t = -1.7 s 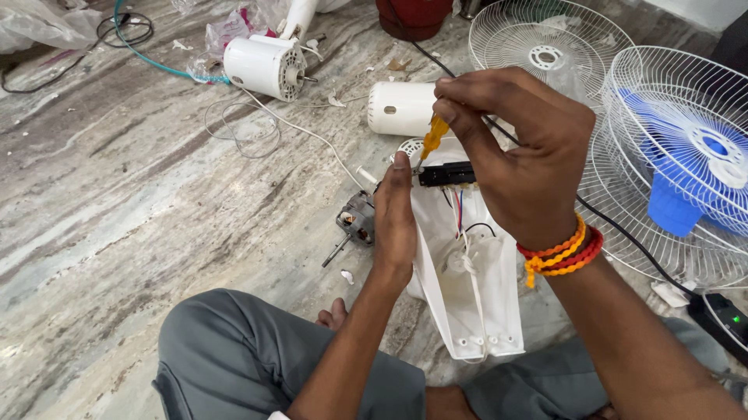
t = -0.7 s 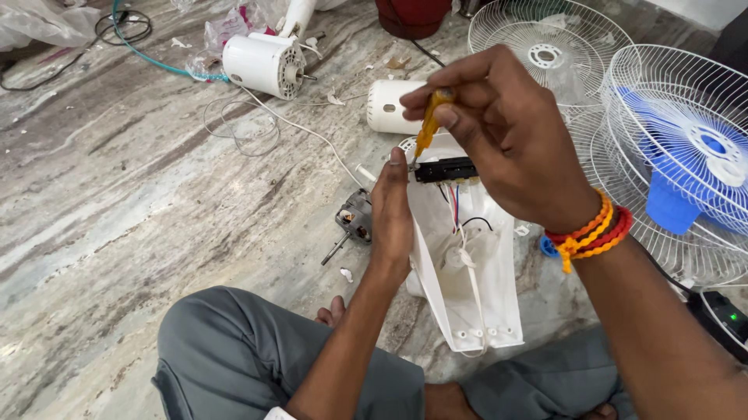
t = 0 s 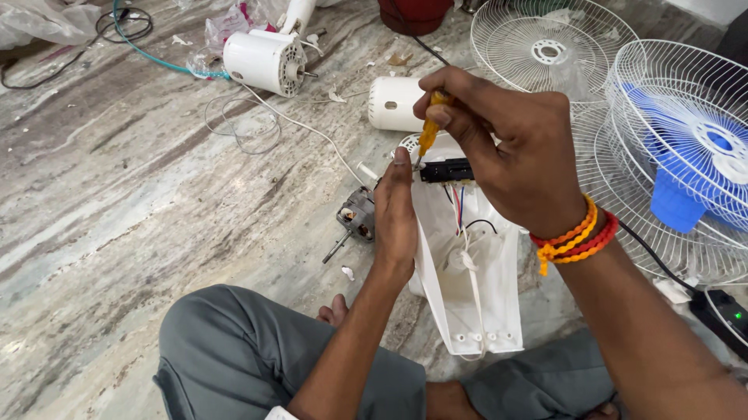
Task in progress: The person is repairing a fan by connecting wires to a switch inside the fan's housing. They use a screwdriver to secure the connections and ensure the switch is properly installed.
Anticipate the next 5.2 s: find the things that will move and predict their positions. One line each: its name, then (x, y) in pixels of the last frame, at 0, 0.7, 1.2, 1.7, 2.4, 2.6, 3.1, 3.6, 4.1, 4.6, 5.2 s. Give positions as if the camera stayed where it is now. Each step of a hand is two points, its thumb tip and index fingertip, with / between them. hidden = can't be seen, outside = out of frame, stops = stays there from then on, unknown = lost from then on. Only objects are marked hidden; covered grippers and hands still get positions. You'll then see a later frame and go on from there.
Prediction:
yellow screwdriver: (429, 131) (452, 126) (539, 204) hidden hidden hidden hidden hidden hidden hidden hidden
white cylindrical capacitor: hidden hidden hidden hidden hidden hidden hidden hidden (470, 271) (479, 250) (474, 241)
left hand: (399, 156)/(425, 154) (395, 156)/(422, 167) (392, 155)/(423, 163) (393, 156)/(422, 155) (393, 160)/(417, 160) (391, 165)/(407, 163) (406, 160)/(426, 178) (402, 165)/(425, 176) (397, 161)/(417, 181) (408, 166)/(428, 167) (454, 184)/(425, 139)
right hand: (432, 109)/(428, 83) (478, 93)/(478, 70) (559, 171)/(566, 172) (499, 237)/(503, 228) (499, 272)/(497, 254) (495, 284)/(491, 279) (492, 300)/(477, 286) (491, 290)/(470, 275) (493, 267)/(483, 250) (505, 241)/(498, 220) (492, 258)/(493, 245)

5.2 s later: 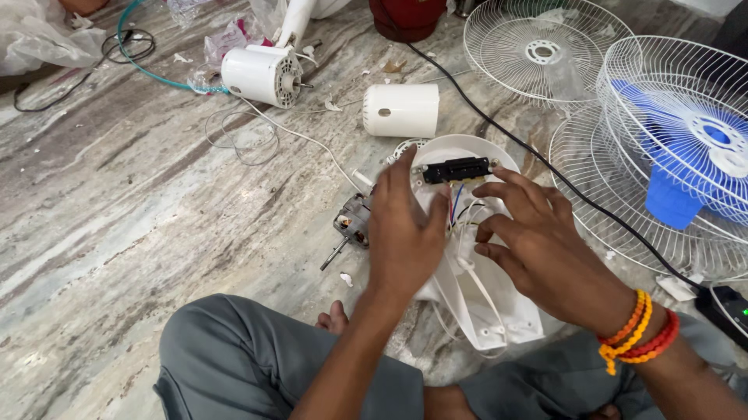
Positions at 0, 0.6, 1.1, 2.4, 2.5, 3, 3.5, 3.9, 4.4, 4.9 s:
white cylindrical capacitor: (466, 241) (469, 241) (477, 256) (471, 259) (465, 258) (466, 260) (471, 261) (472, 267) (481, 266) (475, 264)
left hand: (442, 187)/(412, 145) (481, 261)/(459, 223) (482, 295)/(463, 235) (474, 297)/(455, 251) (448, 291)/(446, 248) (431, 295)/(434, 269) (478, 301)/(463, 238) (461, 294)/(462, 247) (471, 283)/(477, 240) (458, 289)/(469, 240)
right hand: (484, 258)/(485, 244) (494, 236)/(485, 228) (493, 237)/(489, 229) (487, 248)/(480, 240) (484, 249)/(480, 242) (483, 249)/(480, 244) (485, 248)/(486, 245) (485, 248)/(490, 244) (499, 245)/(495, 243) (494, 245)/(495, 243)

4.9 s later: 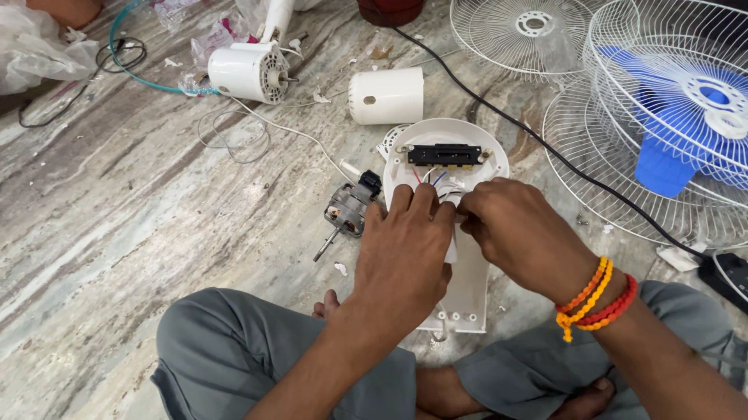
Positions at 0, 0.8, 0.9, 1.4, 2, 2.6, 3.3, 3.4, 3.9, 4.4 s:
white fan base housing with black switch: (449, 210) (447, 209) (446, 208) (445, 209) (441, 210) (418, 205) stops
white cylindrical capacitor: (452, 246) hidden hidden hidden (450, 242) (429, 226) stops
left hand: (436, 272)/(443, 222) (436, 253)/(445, 227) (440, 263)/(445, 221) (431, 257)/(441, 224) (435, 258)/(441, 223) (431, 254)/(429, 209) (428, 257)/(430, 196) stops
right hand: (471, 226)/(472, 223) (476, 228)/(465, 213) (476, 227)/(465, 211) (475, 228)/(467, 215) (463, 223)/(459, 203) (586, 204)/(580, 198) (579, 231)/(579, 221) (575, 230)/(579, 223) (622, 218)/(613, 215) (613, 231)/(609, 228)

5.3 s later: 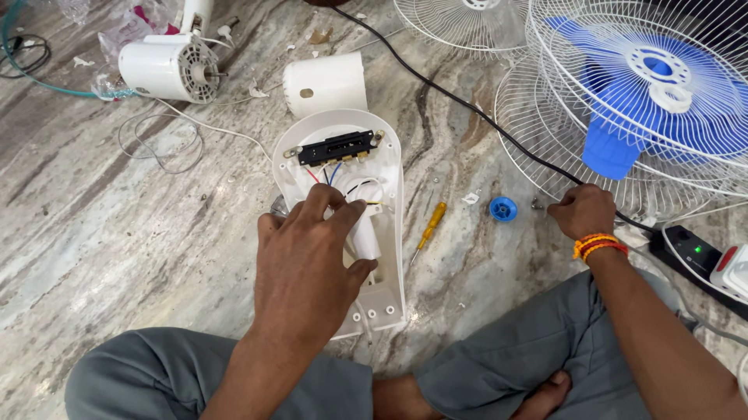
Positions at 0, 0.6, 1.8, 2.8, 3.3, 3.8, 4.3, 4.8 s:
small metal screw: (548, 209) (495, 181) (382, 200) hidden hidden hidden hidden hidden
left hand: (365, 271)/(363, 203) (368, 267)/(364, 205) (373, 264)/(361, 215) (388, 261)/(367, 222) (386, 257)/(367, 220) stops
right hand: (552, 209)/(562, 209) (513, 191)/(505, 185) (393, 210)/(393, 196) (395, 202)/(390, 202) (395, 204)/(387, 199) (391, 201)/(387, 202) (392, 211)/(382, 195) (389, 205)/(385, 201)

